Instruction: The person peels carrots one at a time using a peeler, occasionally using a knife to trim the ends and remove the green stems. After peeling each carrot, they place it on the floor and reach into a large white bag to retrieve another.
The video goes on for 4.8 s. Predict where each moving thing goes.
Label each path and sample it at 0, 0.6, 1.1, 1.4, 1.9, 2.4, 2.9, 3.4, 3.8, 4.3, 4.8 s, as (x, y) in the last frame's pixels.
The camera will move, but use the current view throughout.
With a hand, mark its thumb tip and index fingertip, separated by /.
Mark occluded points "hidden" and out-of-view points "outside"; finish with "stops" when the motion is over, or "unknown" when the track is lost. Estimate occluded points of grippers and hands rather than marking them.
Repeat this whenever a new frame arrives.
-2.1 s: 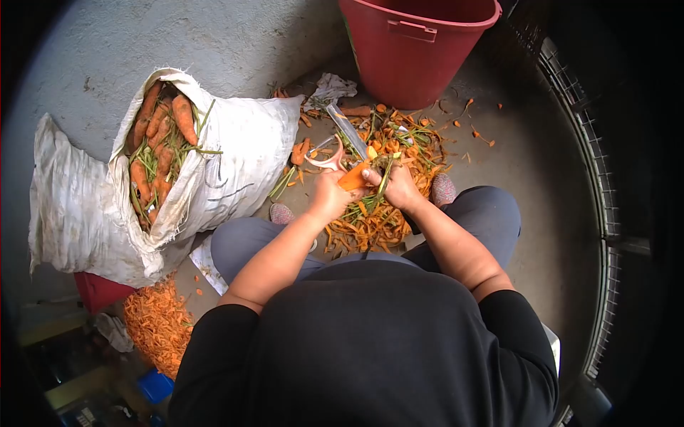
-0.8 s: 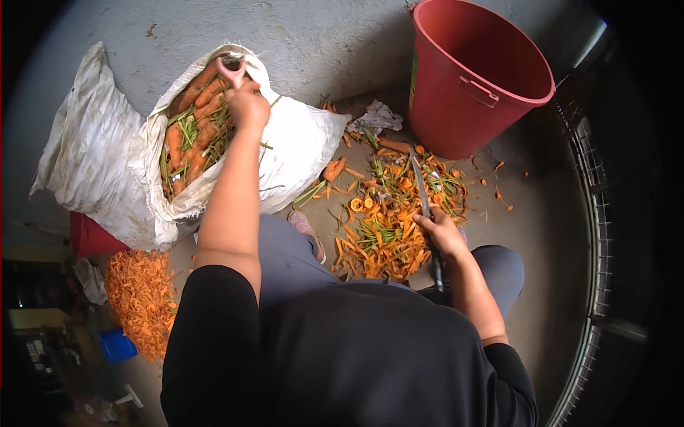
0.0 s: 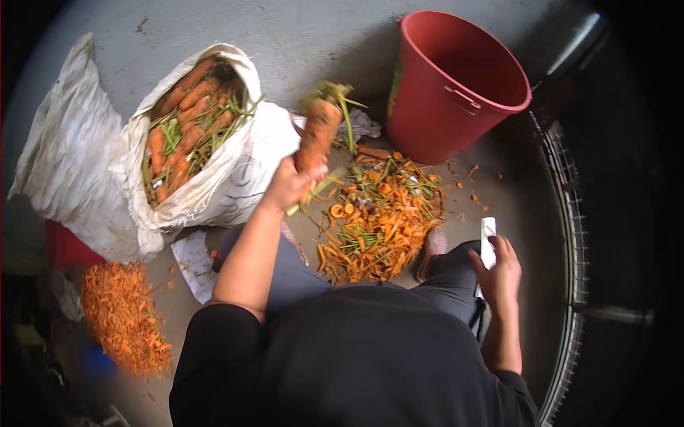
pink Y-shaped peeler: (299, 130) (355, 169) (385, 178) (426, 189) (429, 153) (369, 187) (381, 181) (372, 194) (396, 182) (410, 173) (466, 165)
black-handled kitchen knife: (487, 250) (468, 228) stops
large thick carrot: (316, 137) (395, 168) (364, 181) (359, 164) (362, 159) (368, 170) (361, 198) (364, 199) (368, 197) stops
left hand: (324, 168)/(323, 163) (374, 181)/(370, 186) (369, 190)/(379, 186) (372, 188)/(346, 165) (357, 165)/(361, 160) (352, 164)/(371, 171) (359, 177)/(379, 188) (362, 180)/(379, 192) (362, 179)/(378, 194) (364, 179)/(379, 195) (371, 186)/(382, 181)
right hand: (475, 257)/(492, 240) (387, 172)/(391, 174) (384, 172)/(369, 176) (429, 180)/(418, 187) (434, 169)/(435, 159) (385, 182)/(394, 165) (395, 145)/(406, 145) (386, 156)/(393, 156) (415, 145)/(424, 150) (432, 142)/(438, 146) (486, 152)/(489, 157)

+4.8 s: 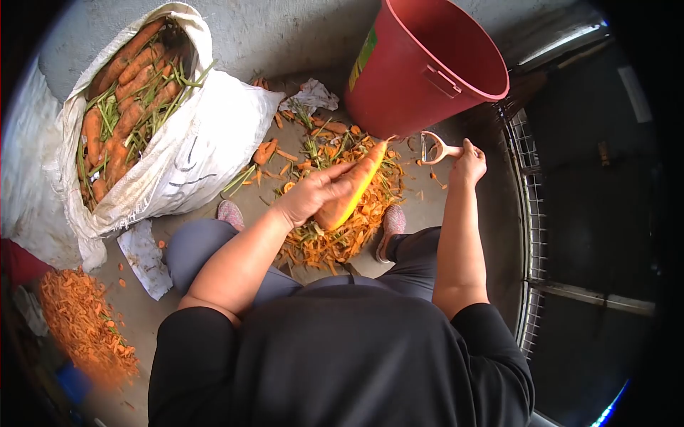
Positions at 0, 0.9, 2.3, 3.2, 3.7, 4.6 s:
pink Y-shaped peeler: (442, 151) (413, 149) (399, 164) (393, 172) (418, 159) (354, 199)
large thick carrot: (351, 189) (347, 201) (342, 204) (342, 194) (343, 189) (343, 187)
left hand: (352, 178)/(361, 170) (342, 176)/(357, 192) (341, 175)/(363, 197) (349, 174)/(355, 176) (355, 187)/(357, 168) (339, 169)/(358, 175)
right hand: (466, 140)/(469, 145) (433, 129)/(437, 133) (417, 132)/(421, 137) (413, 133)/(416, 141) (440, 139)/(442, 145) (353, 147)/(363, 151)

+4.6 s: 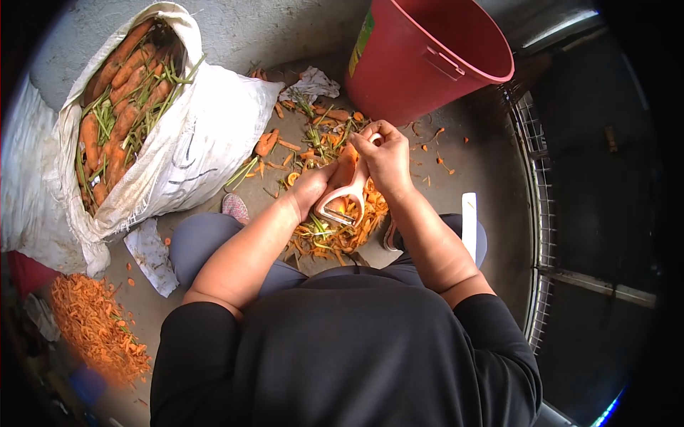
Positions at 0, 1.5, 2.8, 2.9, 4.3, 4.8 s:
pink Y-shaped peeler: (354, 189) (357, 187) (572, 325) (532, 294) (445, 151) (458, 156)
large thick carrot: (343, 176) (339, 174) (363, 186) (371, 187) (387, 226) (384, 228)
left hand: (338, 158)/(359, 164) (335, 157)/(351, 163) (358, 178)/(372, 184) (359, 176)/(385, 188) (379, 216)/(395, 226) (377, 215)/(391, 230)
right hand: (351, 135)/(362, 138) (364, 132)/(373, 138) (593, 308)/(594, 306) (573, 265)/(576, 264) (479, 129)/(477, 137) (491, 131)/(489, 139)

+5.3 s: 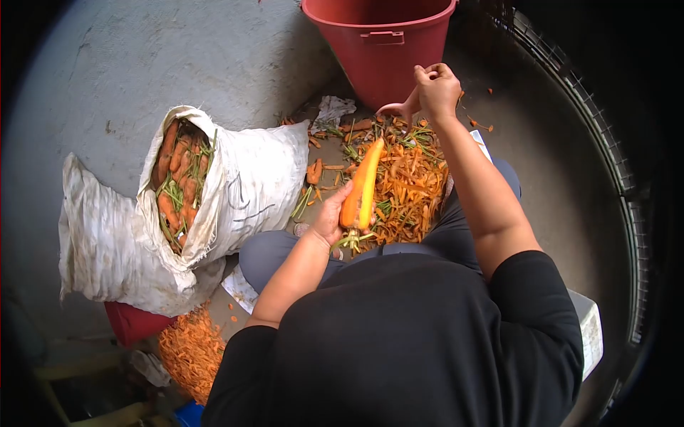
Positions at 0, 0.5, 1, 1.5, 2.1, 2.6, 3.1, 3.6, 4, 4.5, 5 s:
pink Y-shaped peeler: (406, 107) (409, 109) (407, 110) (406, 115) (396, 115) (346, 185) (335, 166) (338, 166) (337, 173) hidden hidden
black-handled kitchen knife: (481, 146) (481, 146) (481, 146) (481, 146) (481, 146) (473, 174) (423, 173) (355, 140) (351, 147) (305, 170) (300, 176)
large thick carrot: (361, 188) (357, 185) (362, 186) (361, 187) (347, 177) (335, 170) (349, 168) (354, 177) (319, 167) stops
left hand: (345, 179)/(369, 186) (340, 176)/(365, 184) (346, 179)/(370, 187) (344, 181)/(366, 186) (329, 176)/(362, 174) (337, 187)/(344, 168) (352, 196)/(349, 165) (353, 196)/(348, 170) (314, 155)/(331, 162) stops
right hand: (415, 67)/(424, 74) (422, 73)/(429, 80) (421, 74)/(427, 80) (415, 80)/(420, 87) (409, 87)/(419, 91) (471, 200)/(491, 182) (423, 168)/(424, 169) (358, 145)/(376, 162) (354, 172)/(380, 162) (322, 187)/(342, 168) (324, 188)/(336, 173)

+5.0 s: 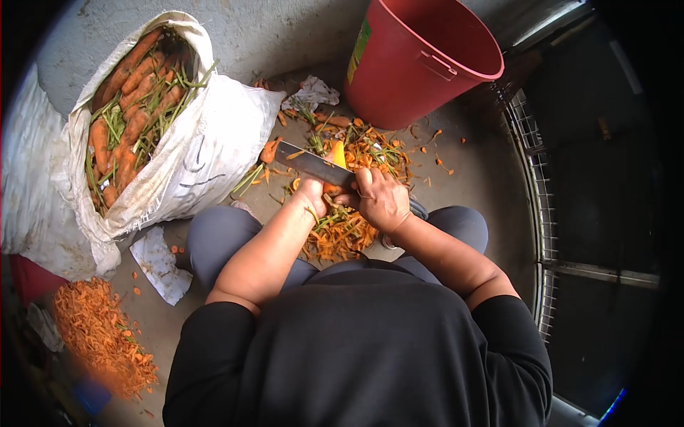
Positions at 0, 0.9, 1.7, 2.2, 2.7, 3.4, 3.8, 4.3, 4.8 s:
pink Y-shaped peeler: hidden (348, 157) (351, 147) hidden hidden hidden (340, 153) (332, 157) outside
black-handled kitchen knife: (329, 173) (374, 151) (376, 136) (367, 148) (371, 151) (354, 165) (358, 143) (389, 222) (447, 251)
large thick carrot: (336, 163) (353, 185) (356, 182) (355, 185) (354, 188) (355, 197) (350, 170) (345, 176) (472, 25)
left hand: (329, 153)/(346, 162) (359, 198)/(359, 171) (364, 191)/(363, 172) (362, 187)/(364, 173) (360, 198)/(368, 177) (349, 218)/(361, 196) (352, 193)/(352, 173) (361, 183)/(352, 172) (425, 45)/(417, 37)
right hand: (342, 194)/(364, 183) (387, 158)/(383, 184) (376, 165)/(390, 161) (378, 179)/(394, 167) (375, 214)/(398, 173) (364, 207)/(381, 183) (368, 166)/(365, 172) (374, 183)/(363, 203) (433, 215)/(428, 220)

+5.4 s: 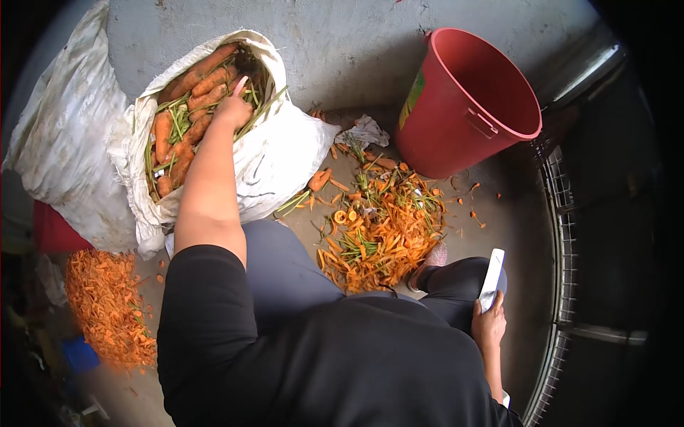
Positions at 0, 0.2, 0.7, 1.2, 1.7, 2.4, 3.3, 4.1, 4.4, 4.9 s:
pink Y-shaped peeler: (239, 88) (226, 80) (378, 192) (446, 220) (504, 240) (425, 239) (426, 243) (451, 229) (453, 226) (428, 251)
black-handled kitchen knife: (489, 290) (491, 287) (506, 294) stops
slender tapered carrot: (239, 100) (238, 95) (417, 189) (419, 232) (408, 238) (409, 250) (408, 252) (403, 253) (403, 253) (396, 256)
left hand: (248, 108)/(241, 109) (237, 101)/(232, 95) (391, 192)/(390, 183) (398, 219)/(400, 222) (401, 228)/(418, 238) (406, 230)/(420, 239) (409, 230)/(421, 239) (407, 237)/(421, 244) (408, 237)/(422, 244) (404, 233)/(416, 243)
right hand: (480, 304)/(502, 293) (485, 293)/(508, 277) (413, 217)/(396, 222) (459, 234)/(457, 232) (499, 251)/(514, 221) (450, 210)/(453, 209) (442, 224)/(443, 220) (472, 213)/(471, 213) (477, 213)/(477, 213) (448, 228)/(448, 226)

